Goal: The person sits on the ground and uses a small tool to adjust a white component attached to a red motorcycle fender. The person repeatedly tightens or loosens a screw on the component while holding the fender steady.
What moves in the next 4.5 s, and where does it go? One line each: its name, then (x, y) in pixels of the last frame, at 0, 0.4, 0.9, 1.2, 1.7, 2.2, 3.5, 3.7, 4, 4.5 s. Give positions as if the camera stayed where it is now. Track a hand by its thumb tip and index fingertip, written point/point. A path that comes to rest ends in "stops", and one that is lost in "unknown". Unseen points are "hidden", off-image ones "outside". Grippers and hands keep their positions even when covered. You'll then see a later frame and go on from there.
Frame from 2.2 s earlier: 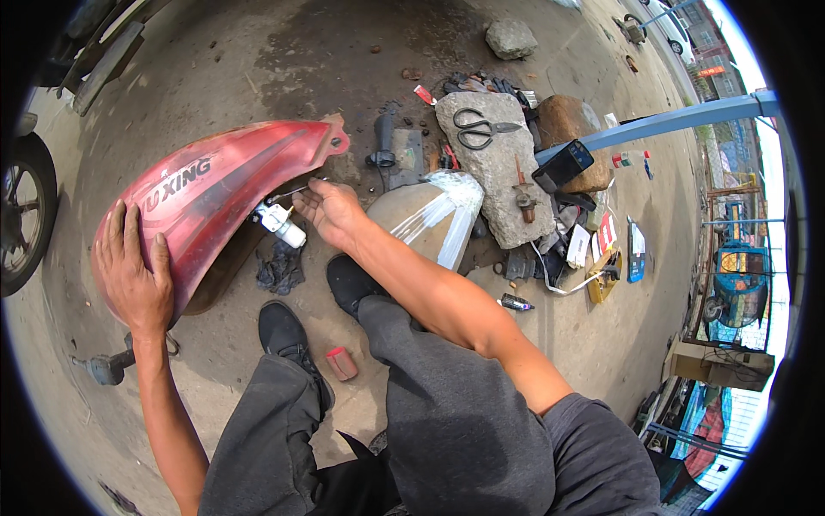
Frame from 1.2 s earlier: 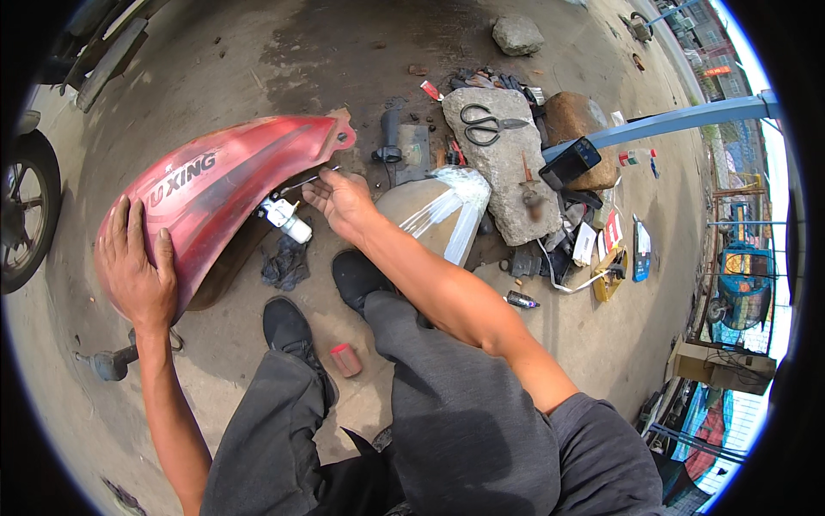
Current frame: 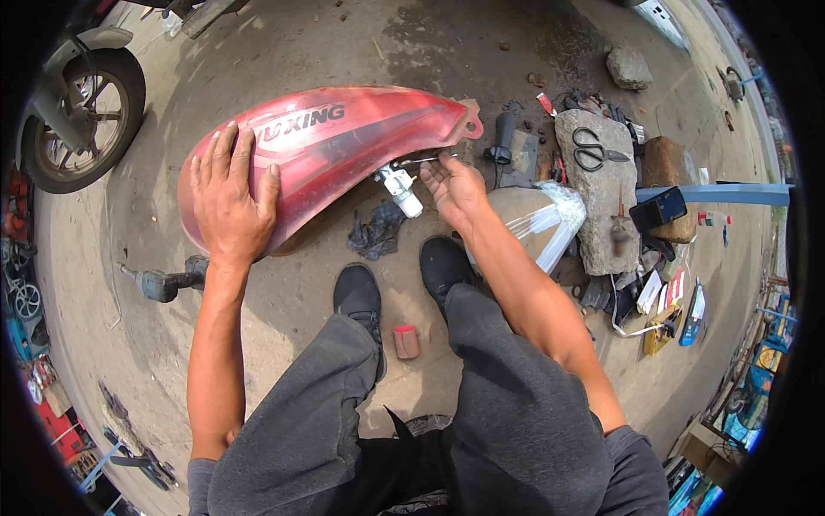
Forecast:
right hand: (444, 152)/(436, 151) (443, 149)/(434, 149) (447, 147)/(439, 146) (447, 147)/(439, 145) (443, 155)/(435, 155) (443, 147)/(437, 147) (436, 149)/(428, 146) (418, 159)/(411, 155) (423, 161)/(416, 159) (458, 146)/(452, 141)

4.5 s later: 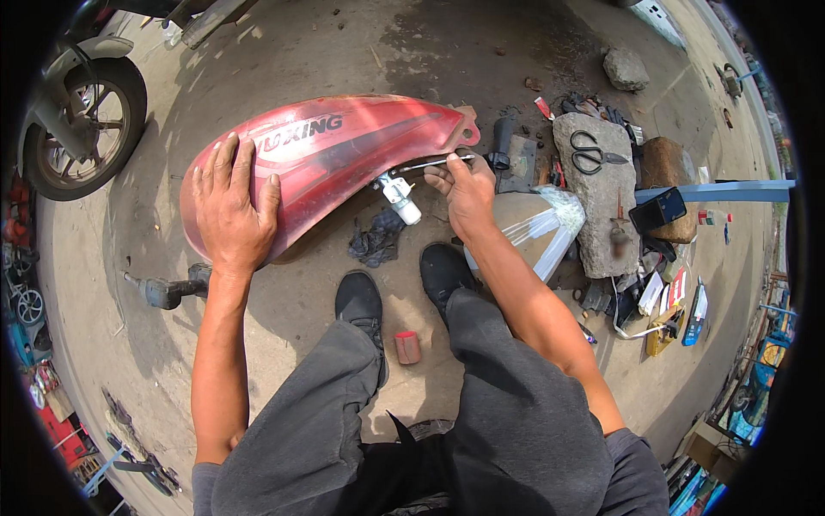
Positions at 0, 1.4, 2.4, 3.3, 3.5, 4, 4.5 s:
right hand: (454, 154)/(448, 149) (450, 155)/(444, 155) (446, 157)/(441, 155) (451, 156)/(443, 155) (454, 155)/(446, 153) (433, 165)/(423, 163) (448, 155)/(438, 153)

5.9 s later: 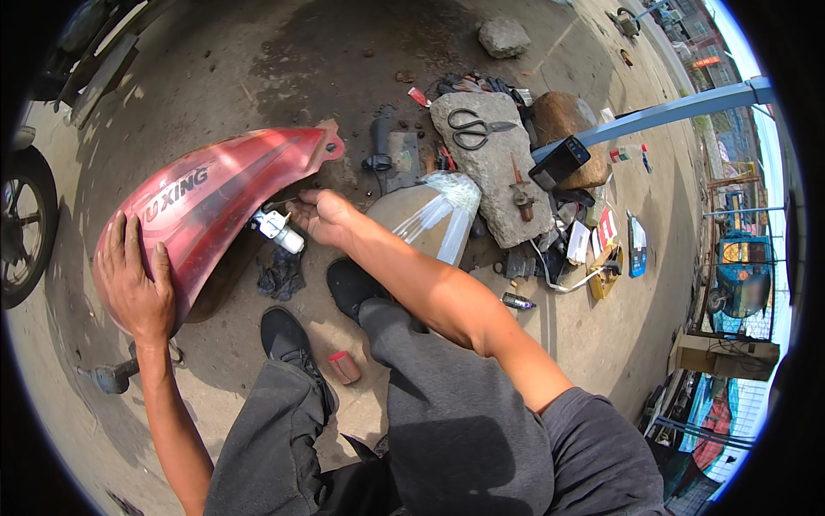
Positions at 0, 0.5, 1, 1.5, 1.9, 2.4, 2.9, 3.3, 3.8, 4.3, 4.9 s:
small metal wrench: (291, 200) (297, 193) (298, 190) (290, 204) (299, 190) (300, 189) (300, 189) (300, 190) (323, 184) (457, 192) (558, 187)
right hand: (301, 190)/(293, 190) (315, 178)/(307, 176) (314, 176)/(306, 175) (300, 195)/(292, 194) (317, 174)/(308, 175) (318, 172)/(309, 174) (319, 172)/(309, 173) (320, 172)/(310, 173) (342, 169)/(335, 172) (462, 152)/(458, 162) (566, 169)/(555, 171)

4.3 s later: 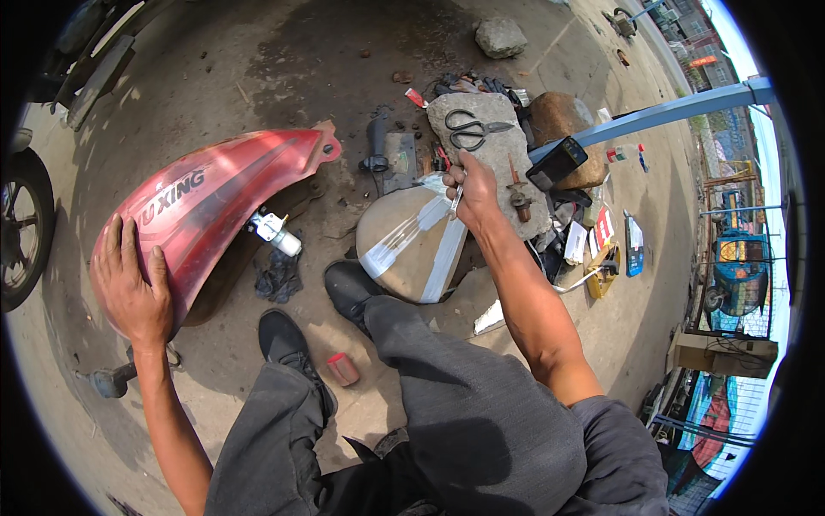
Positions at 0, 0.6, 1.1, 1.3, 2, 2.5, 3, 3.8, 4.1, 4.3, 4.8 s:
small metal wrench: (456, 193) (556, 188) (570, 183) (562, 185) (518, 186) (398, 182) (341, 191) (338, 189) (339, 185) (334, 183) (330, 181)
right hand: (461, 153)/(457, 163) (564, 170)/(553, 172) (584, 162)/(576, 162) (576, 168)/(569, 171) (529, 160)/(521, 168) (414, 160)/(405, 165) (361, 168)/(350, 177) (362, 168)/(348, 177) (363, 167)/(351, 174) (360, 165)/(350, 172) (354, 164)/(346, 170)

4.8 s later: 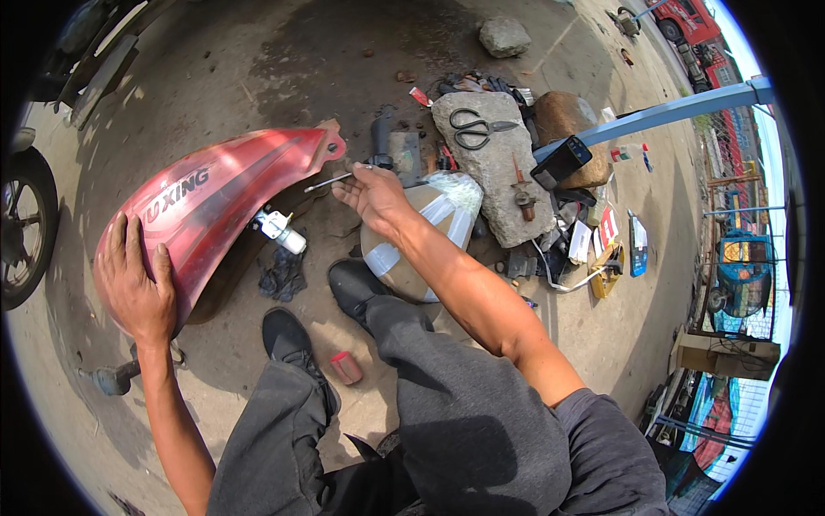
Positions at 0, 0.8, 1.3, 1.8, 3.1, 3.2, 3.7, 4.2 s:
small metal wrench: (334, 179) (328, 176) (307, 187) (304, 188) (294, 197) (291, 201) (316, 185) (317, 183)
right hand: (357, 163)/(349, 169) (348, 158)/(337, 163) (327, 167)/(317, 170) (322, 172)/(314, 177) (306, 186)/(298, 186) (302, 191)/(293, 192) (335, 172)/(330, 168) (337, 171)/(332, 168)

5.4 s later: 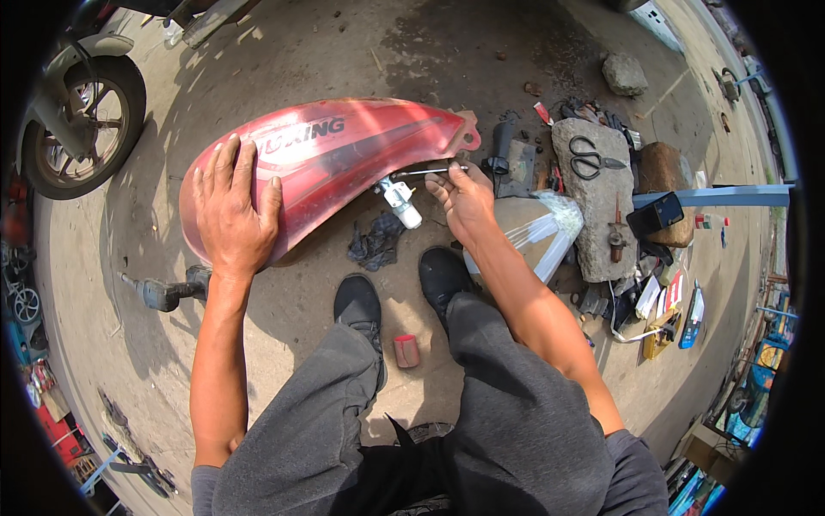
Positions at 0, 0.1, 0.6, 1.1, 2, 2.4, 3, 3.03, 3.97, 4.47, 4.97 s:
small metal wrench: (429, 172) (431, 170) (422, 179) (426, 170) (423, 170) (409, 178) (430, 167) (429, 168) (428, 167) (400, 182) (425, 168)
right hand: (453, 165)/(445, 162) (453, 162)/(445, 157) (438, 173)/(429, 173) (447, 160)/(440, 155) (443, 160)/(436, 156) (426, 175)/(418, 171) (453, 158)/(446, 154) (453, 158)/(446, 154) (446, 163)/(445, 149) (407, 176)/(398, 170) (440, 163)/(438, 152)

